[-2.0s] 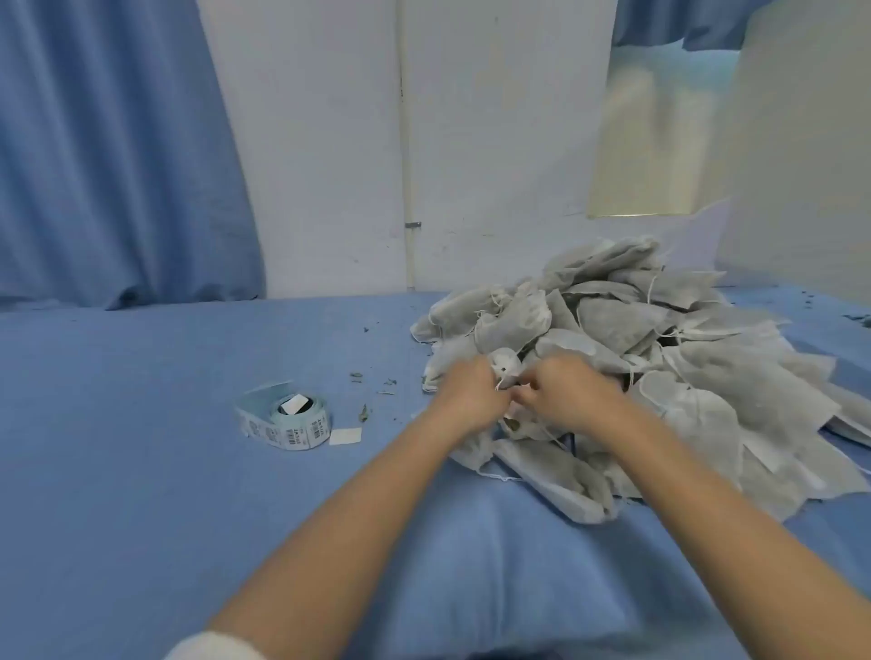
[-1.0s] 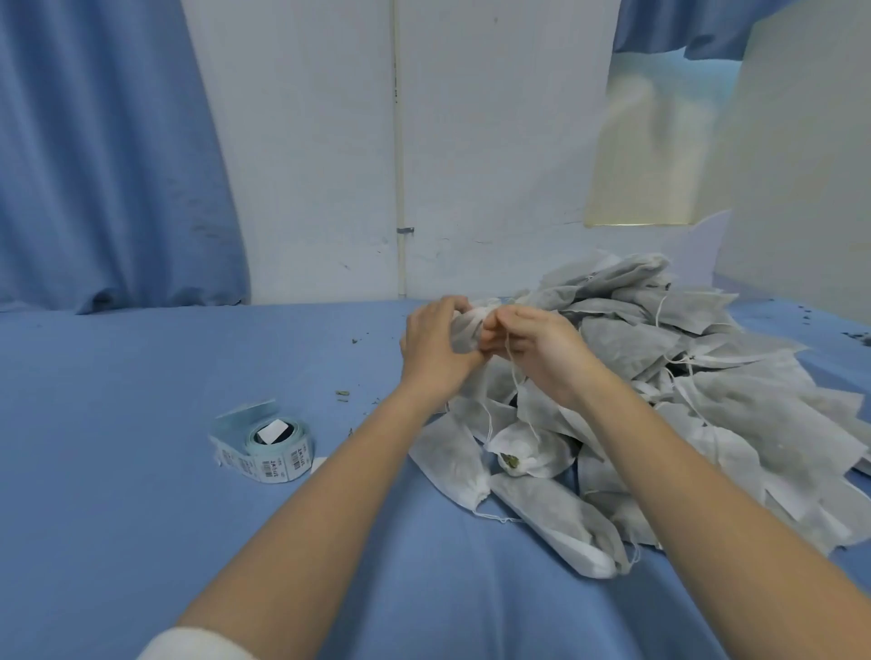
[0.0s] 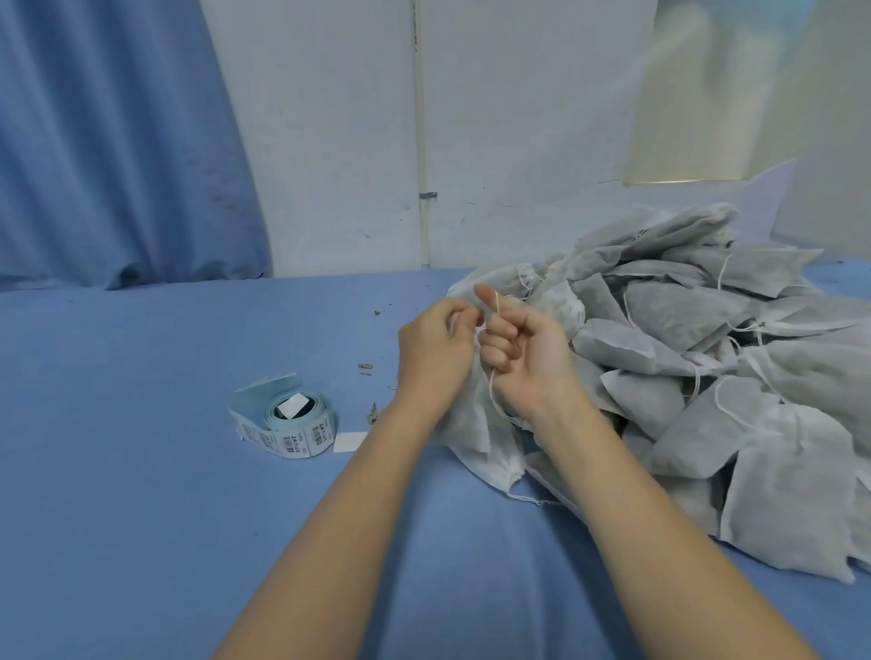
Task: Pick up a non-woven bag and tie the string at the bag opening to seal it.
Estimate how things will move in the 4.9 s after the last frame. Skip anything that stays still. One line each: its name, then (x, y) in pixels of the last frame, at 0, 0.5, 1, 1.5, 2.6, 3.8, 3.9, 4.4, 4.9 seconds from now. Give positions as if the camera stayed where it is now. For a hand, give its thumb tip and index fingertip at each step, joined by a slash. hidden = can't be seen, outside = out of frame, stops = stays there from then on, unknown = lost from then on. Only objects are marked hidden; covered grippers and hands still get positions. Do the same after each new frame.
white non-woven drawstring bag: (465, 401) (440, 406) (439, 404) (385, 411) (450, 368) (462, 371) (447, 371) (356, 347) (313, 336)
white barcode label: (350, 441) (350, 441) (350, 441) (350, 441) (350, 441) (350, 441) (350, 441) (350, 441) (352, 417)
left hand: (468, 309)/(480, 312) (458, 319)/(465, 328) (433, 321)/(443, 335) (448, 337)/(450, 344) (437, 326)/(438, 336) (450, 357)/(454, 361) (432, 347)/(444, 356) (353, 341)/(361, 343) (310, 330)/(318, 329)
right hand: (491, 315)/(479, 297) (462, 341)/(435, 303) (443, 321)/(455, 324) (462, 326)/(460, 346) (454, 329)/(450, 336) (486, 308)/(488, 307) (458, 329)/(458, 328) (404, 337)/(417, 321) (347, 435)/(353, 404)

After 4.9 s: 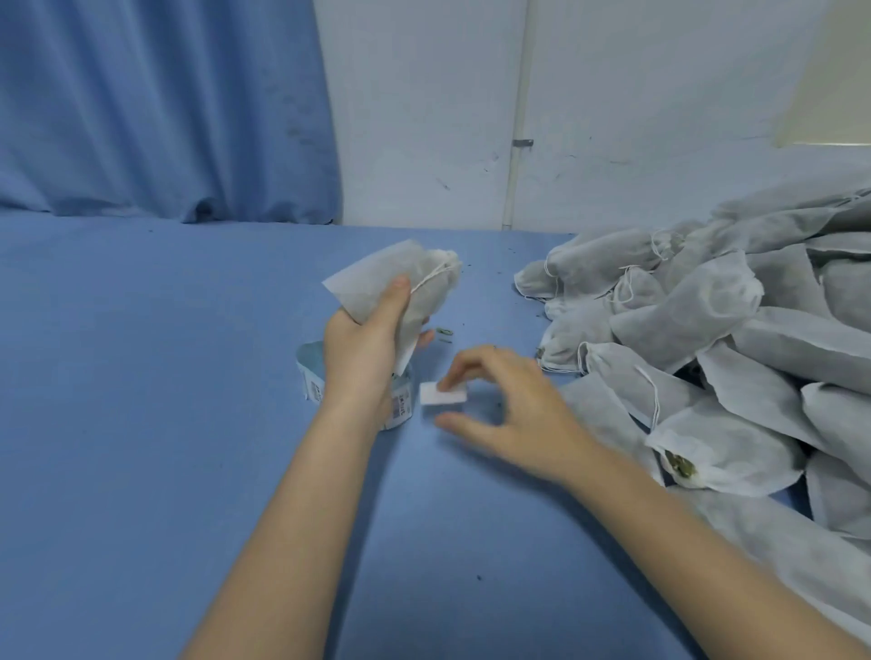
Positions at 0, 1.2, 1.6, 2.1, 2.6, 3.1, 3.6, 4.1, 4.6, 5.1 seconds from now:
white non-woven drawstring bag: (397, 288) (489, 319) (454, 306) (215, 217) stops
white non-woven drawstring bag: (608, 419) (608, 419) (608, 419) (608, 419) (612, 434) (544, 322) (581, 375) (556, 401) (561, 415) (555, 417)
white barcode label: (442, 393) (508, 331) (463, 307) hidden hidden hidden hidden hidden hidden hidden
left hand: (403, 280)/(409, 280) (501, 330)/(507, 321) (434, 287)/(464, 306) (448, 319)/(484, 318) (588, 383)/(552, 390) (468, 292)/(448, 298) (622, 337)/(595, 271) (589, 314)/(577, 340) (568, 326)/(579, 325) (562, 321)/(579, 332)
right hand: (436, 414)/(445, 377) (510, 316)/(525, 309) (461, 324)/(501, 302) (423, 279)/(405, 257) (605, 333)/(600, 316) (596, 301)/(592, 352) (584, 307)/(583, 342) (611, 281)/(628, 322) (604, 323)/(583, 286) (569, 353)/(541, 313)

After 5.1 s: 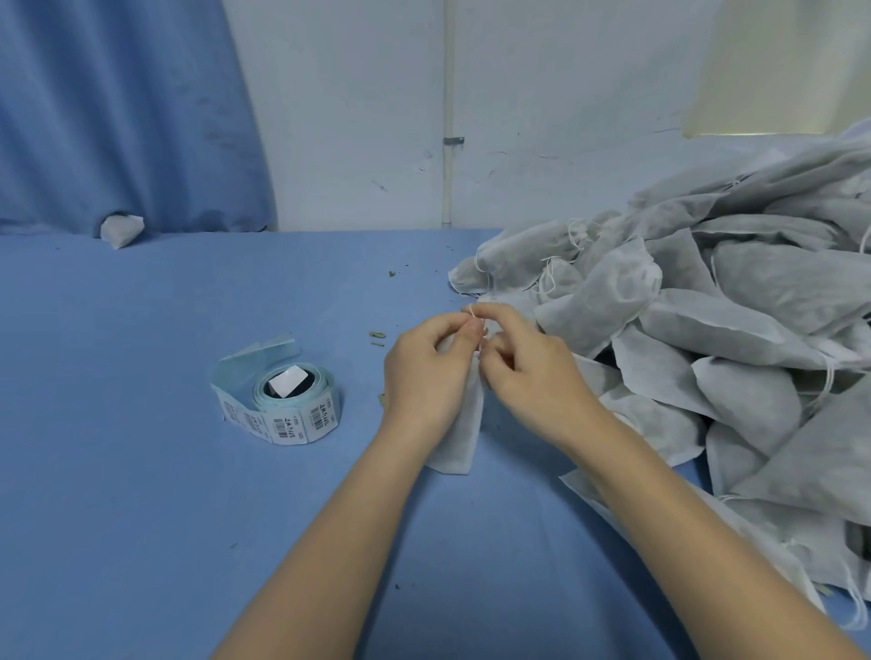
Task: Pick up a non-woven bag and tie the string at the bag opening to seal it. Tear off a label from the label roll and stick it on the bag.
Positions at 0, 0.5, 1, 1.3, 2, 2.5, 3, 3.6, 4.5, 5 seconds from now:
white non-woven drawstring bag: (460, 415) (456, 423) (430, 423) (429, 424) (436, 421) (488, 430) (522, 344) (477, 364) (172, 321) (147, 343)
left hand: (475, 317)/(491, 327) (469, 335)/(478, 351) (457, 327)/(469, 342) (474, 339)/(486, 313) (473, 318)/(479, 331) (394, 293)/(411, 294) (468, 340)/(474, 415) (445, 354)/(483, 331) (176, 324)/(180, 312) (153, 351)/(155, 348)
right hand: (486, 347)/(456, 310) (481, 331)/(479, 357) (483, 328)/(479, 339) (486, 332)/(487, 344) (484, 310)/(479, 330) (469, 306)/(485, 327) (581, 266)/(584, 265) (485, 325)/(489, 326) (310, 367)/(305, 347) (288, 436)/(307, 356)

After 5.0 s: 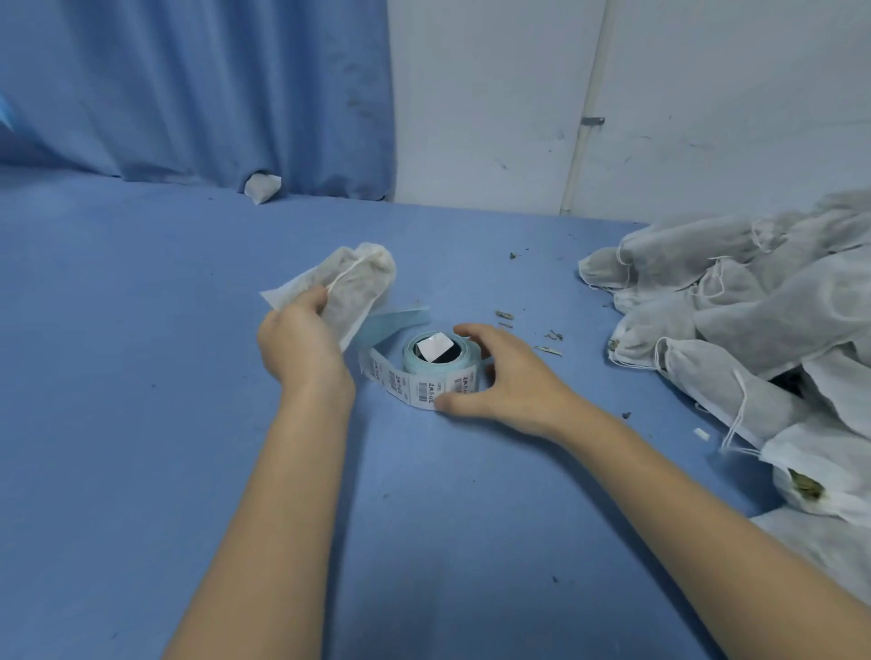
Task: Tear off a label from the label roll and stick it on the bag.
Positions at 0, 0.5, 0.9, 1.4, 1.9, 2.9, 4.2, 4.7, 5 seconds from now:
white non-woven drawstring bag: (340, 288) (320, 302) (341, 309) (331, 304) (332, 288) (321, 296) (375, 266) stops
blue roll of barcode labels: (437, 367) (462, 359) (482, 350) (486, 358) (476, 361) (485, 353) (493, 347) stops
white barcode label: hidden hidden hidden (421, 324) (376, 330) (367, 270) (371, 259) (387, 261) (375, 264)
white barcode label: hidden hidden hidden hidden (405, 346) (396, 348) (389, 394) stops
left hand: (322, 299)/(326, 296) (311, 317)/(316, 305) (330, 319)/(336, 309) (322, 303)/(313, 299) (321, 286)/(316, 291) (304, 294)/(301, 300) (375, 268)/(390, 260) (388, 270)/(398, 266) (361, 264)/(381, 268)
right hand: (430, 401)/(449, 326) (454, 386)/(447, 304) (488, 333)/(457, 294) (413, 328)/(404, 305) (378, 337)/(367, 319) (375, 273)/(380, 267) (358, 262)/(411, 179) (367, 229)/(421, 186) (379, 283)/(438, 254)

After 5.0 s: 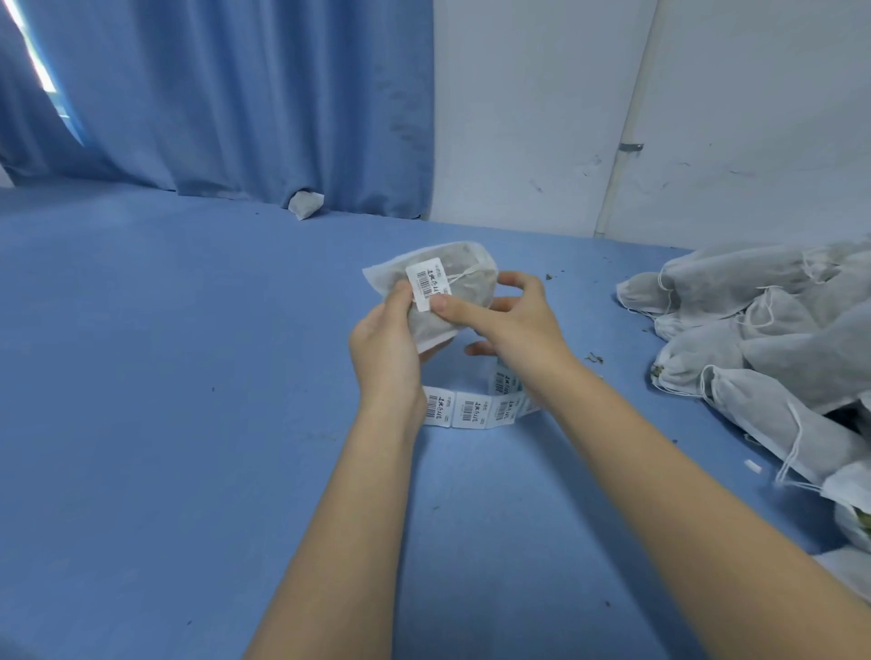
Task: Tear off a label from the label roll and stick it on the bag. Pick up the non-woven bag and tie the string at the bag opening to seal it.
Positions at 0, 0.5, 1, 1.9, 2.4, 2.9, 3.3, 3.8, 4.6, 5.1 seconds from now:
white non-woven drawstring bag: (438, 286) (151, 239) stops
white non-woven drawstring bag: (698, 354) (698, 354) (698, 354) (651, 261) (578, 360) (635, 422) (614, 457) (623, 461) (627, 469) (627, 471)
left hand: (416, 283)/(436, 287) (401, 268)/(415, 271) (632, 328)/(628, 290) (754, 332)/(778, 273) (720, 366)/(735, 288) (808, 382)/(783, 358) (739, 351)/(753, 358) (726, 338)/(750, 348) (733, 347)/(751, 379) (715, 344)/(734, 367)
right hand: (433, 301)/(486, 274) (412, 236)/(439, 239) (626, 291)/(622, 268) (779, 267)/(758, 310) (771, 320)/(768, 367) (770, 331)/(792, 386) (820, 339)/(815, 317) (737, 365)/(708, 316) (740, 347)/(730, 374) (744, 353)/(731, 359)

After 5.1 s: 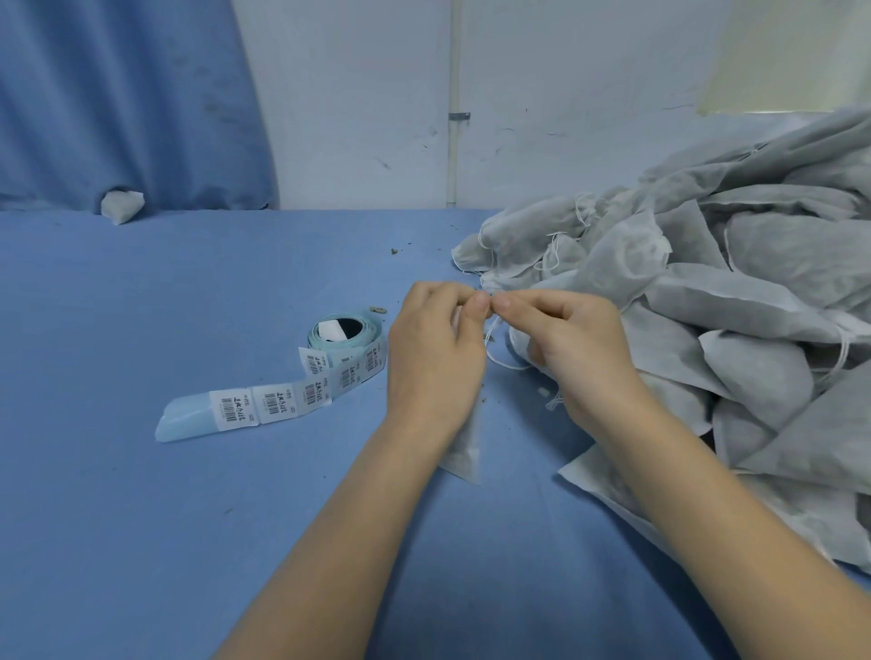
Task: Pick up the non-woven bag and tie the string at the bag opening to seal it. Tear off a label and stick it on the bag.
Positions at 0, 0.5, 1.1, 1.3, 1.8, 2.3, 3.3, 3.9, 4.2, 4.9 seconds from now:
white non-woven drawstring bag: (463, 422) (470, 440) (472, 408) (485, 407) (513, 385) (487, 338) (125, 336) (186, 338) (176, 341) (316, 279)
white barcode label: (233, 408) (233, 408) (233, 408) (233, 408) (233, 408) (233, 408) (233, 408) (243, 391) (258, 400) (324, 271)
left hand: (473, 291)/(490, 309) (473, 289)/(489, 262) (485, 273)/(498, 283) (485, 269)/(503, 280) (487, 267)/(475, 272) (466, 326)/(491, 319) (86, 323)/(74, 353) (151, 328)/(148, 346) (139, 328)/(138, 349) (303, 253)/(316, 278)
right hand: (497, 295)/(488, 302) (502, 291)/(496, 299) (496, 267)/(488, 277) (502, 255)/(499, 279) (556, 236)/(559, 252) (491, 277)/(492, 289) (233, 393)/(203, 370) (229, 417)/(221, 407) (250, 430)/(250, 422) (302, 262)/(305, 208)

